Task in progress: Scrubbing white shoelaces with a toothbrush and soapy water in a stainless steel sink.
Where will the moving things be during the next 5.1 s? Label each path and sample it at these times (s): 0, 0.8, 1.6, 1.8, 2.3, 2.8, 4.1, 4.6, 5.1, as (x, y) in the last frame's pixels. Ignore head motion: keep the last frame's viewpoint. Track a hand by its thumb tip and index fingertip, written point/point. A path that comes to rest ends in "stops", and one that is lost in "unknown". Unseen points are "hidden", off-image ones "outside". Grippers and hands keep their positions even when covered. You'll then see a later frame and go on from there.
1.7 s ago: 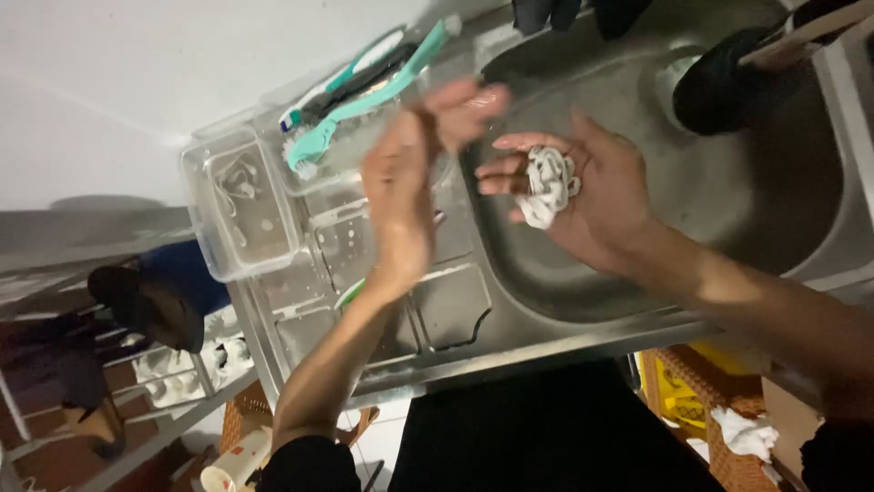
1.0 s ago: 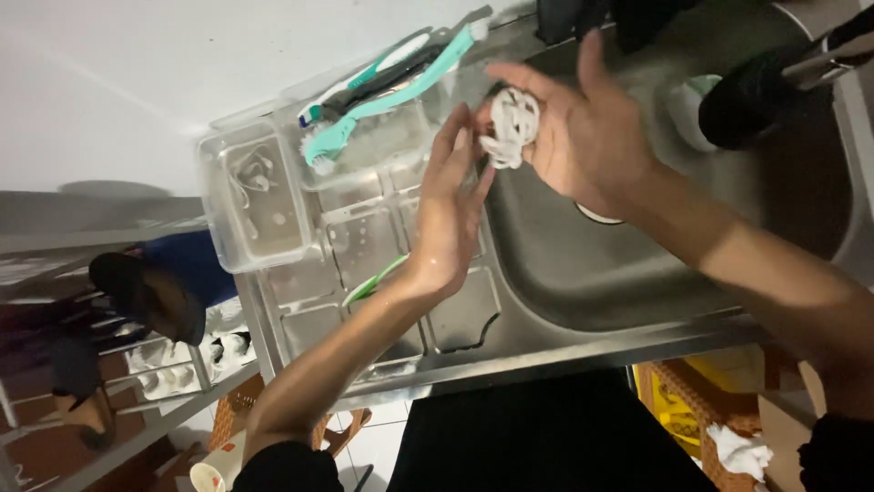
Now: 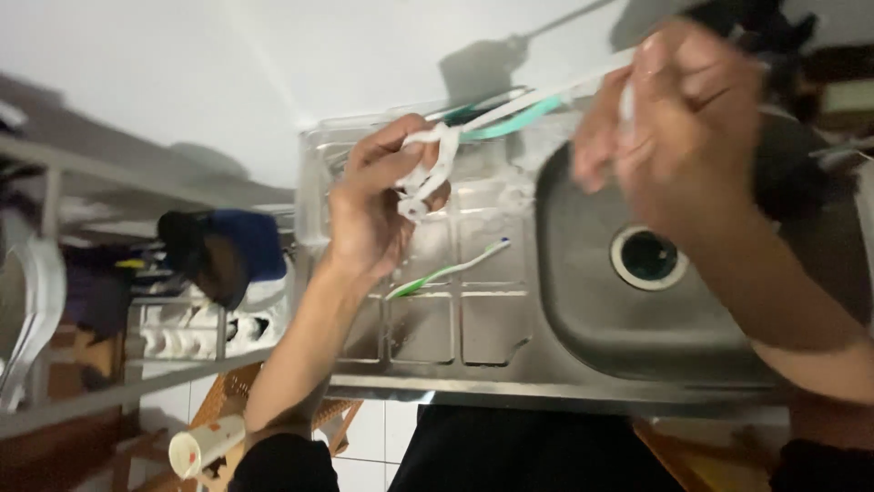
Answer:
white shoelace: (432, 159) (346, 157) (332, 242) (378, 225) (446, 210) (371, 147) (352, 249) (419, 245) (418, 278)
left hand: (422, 155)/(430, 164) (311, 167)/(333, 171) (301, 221)/(362, 231) (373, 235)/(365, 255) (415, 209)/(416, 199) (233, 189)/(236, 196) (62, 222)/(65, 227) (272, 252)/(290, 231) (419, 263)/(394, 282)
right hand: (637, 54)/(631, 79) (599, 87)/(599, 109) (700, 99)/(687, 120) (639, 103)/(620, 124) (510, 205)/(478, 199) (488, 64)/(500, 136) unknown

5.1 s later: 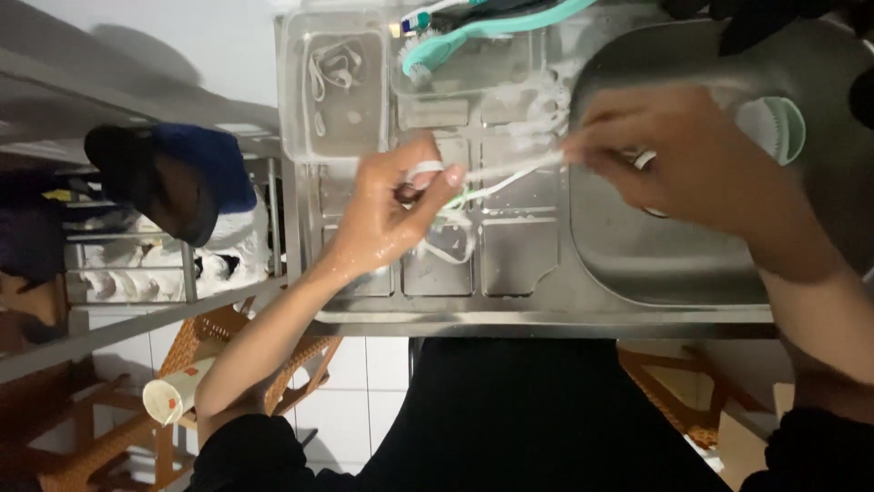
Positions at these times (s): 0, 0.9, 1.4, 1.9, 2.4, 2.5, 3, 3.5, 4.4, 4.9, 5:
white shoelace: (457, 191) (414, 191) (408, 183) (428, 191) (478, 182) (478, 184) (465, 169) (470, 185) (463, 202) (505, 177) (530, 166)
green and white toothbrush: (489, 190) (491, 164) (536, 93) (514, 81) (533, 56) (514, 78) (508, 81) (493, 79) stops
left hand: (464, 171)/(430, 196) (436, 221)/(421, 233) (527, 170)/(542, 144) (522, 193)/(529, 163) (454, 237)/(471, 189) (433, 229)/(466, 189) (422, 201)/(449, 176) (470, 191)/(460, 178) (435, 238)/(430, 184) (523, 193)/(526, 140) (521, 175)/(516, 199)
right hand: (565, 153)/(555, 156) (497, 150)/(500, 158) (526, 146)/(525, 137) (530, 86)/(513, 119) (545, 63)/(546, 67) (546, 63)/(530, 80) (533, 78)/(541, 77) (504, 187)/(475, 184) (549, 115)/(545, 106) (524, 179)/(517, 172) (545, 159)/(551, 147)

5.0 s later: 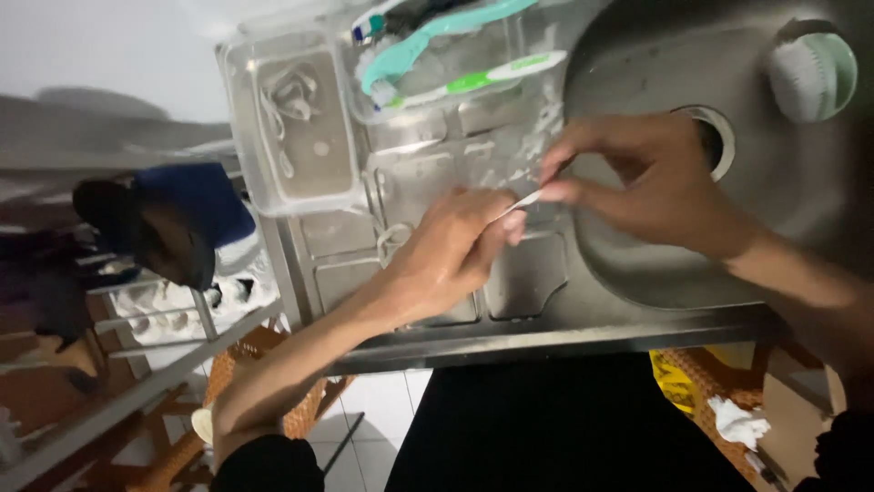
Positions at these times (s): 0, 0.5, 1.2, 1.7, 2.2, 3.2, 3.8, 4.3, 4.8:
white shoelace: (519, 204) (525, 129) (450, 148) (513, 194) (455, 184) (434, 170) (443, 130) (484, 138) (389, 58)
left hand: (510, 219)/(508, 242) (353, 230)/(362, 265) (321, 310)/(351, 266) (424, 256)/(446, 251) (283, 180)/(277, 167) (93, 47)/(97, 92) (71, 56)/(86, 68) (397, 28)/(517, 167) outside/(233, 39)
right hand: (536, 194)/(542, 178) outside (676, 157)/(665, 117) (636, 171)/(620, 165) (660, 201)/(629, 208) (550, 191)/(514, 218) (674, 153)/(644, 154) (486, 12)/(493, 33) (518, 50)/(520, 79)

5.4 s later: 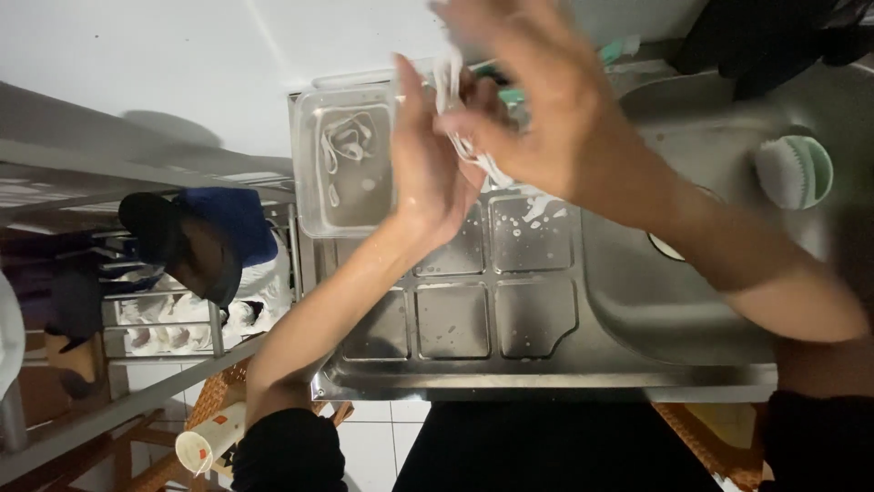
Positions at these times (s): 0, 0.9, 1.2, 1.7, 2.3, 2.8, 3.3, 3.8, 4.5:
white shoelace: (462, 130) (475, 115) (480, 103) (498, 123) hidden hidden hidden (489, 143) (489, 143)
green and white toothbrush: (503, 145) (503, 145) (503, 145) (503, 145) (503, 145) (496, 144) (498, 147) (502, 217) (500, 231)
left hand: (408, 62)/(480, 80) (440, 79)/(443, 41) (470, 85)/(491, 121) (438, 125)/(458, 129) (495, 150)/(476, 145) (435, 146)/(453, 154) (453, 108)/(440, 119) (463, 144)/(449, 149) (403, 119)/(422, 129)
right hand: (454, 119)/(440, 27) (501, 106)/(502, 105) (482, 96)/(475, 94) (521, 111)/(519, 113) (506, 153)/(536, 145) (515, 157)/(505, 132) (515, 149)/(509, 138) (510, 212)/(516, 207) (577, 88)/(570, 74)

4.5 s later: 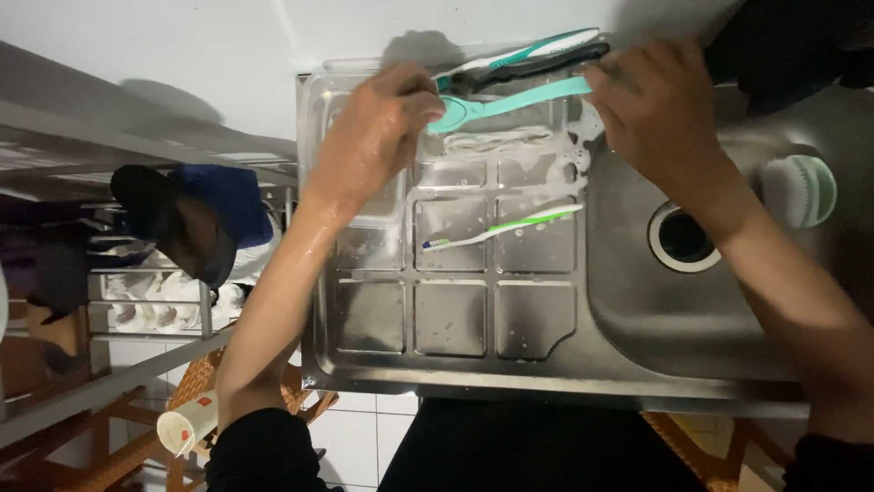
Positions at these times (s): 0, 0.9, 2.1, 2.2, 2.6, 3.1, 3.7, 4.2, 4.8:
white shoelace: (349, 125) (349, 125) (349, 125) (349, 125) (346, 124) (342, 121) (485, 265) (523, 279) (548, 264)
long mint-green cleaning brush: (539, 93) (529, 50) (457, 76) stops
left hand: (413, 108)/(432, 121) (427, 63)/(431, 80) (319, 213)/(328, 206) (319, 213)/(328, 207) (335, 192)/(258, 140) (349, 171)/(324, 113) (472, 284)/(484, 234) (493, 278)/(525, 284) (438, 296)/(480, 265)
right hand: (591, 89)/(586, 74) (586, 52)/(577, 53) (371, 133)/(360, 140) (357, 135)/(346, 131) (322, 168)/(310, 177) (305, 113)/(284, 116) (503, 271)/(482, 248) (533, 276)/(517, 258) (583, 268)/(569, 259)

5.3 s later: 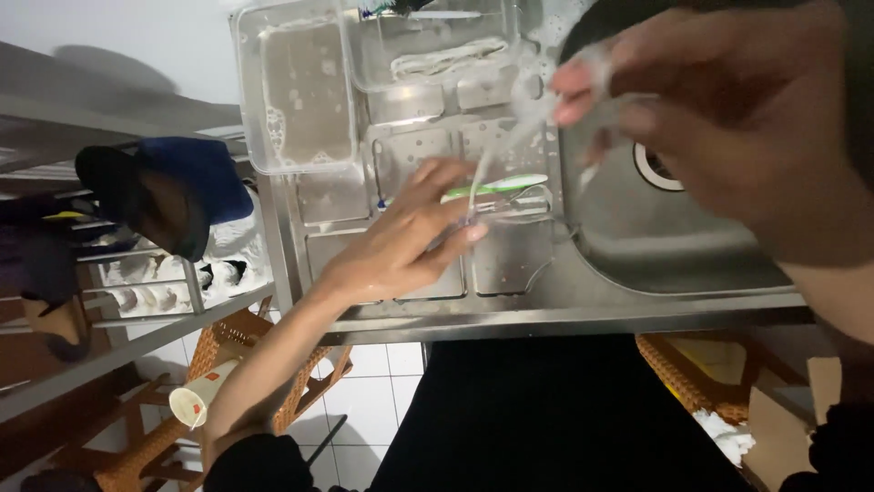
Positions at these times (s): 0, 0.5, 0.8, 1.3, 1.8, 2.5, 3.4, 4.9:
white shoelace: (512, 144) (497, 139) (428, 177) (445, 137) (455, 131) (461, 165) (418, 238) (437, 212)
green and white toothbrush: (471, 191) (471, 191) (471, 191) (481, 184) (482, 64) (488, 112) (582, 174) (583, 152)
left hand: (484, 235)/(501, 218) (403, 252)/(416, 240) (379, 238)/(389, 221) (433, 237)/(440, 211) (418, 217)/(431, 209) (461, 197)/(462, 195) (497, 191)/(535, 167) (523, 181)/(541, 140)
right hand: (599, 102)/(583, 74) (790, 24)/outside (549, 159)/(520, 94) (541, 181)/(509, 172) (530, 81)/(508, 64) (498, 147)/(490, 136) (603, 156)/(617, 185) (598, 153)/(579, 140)

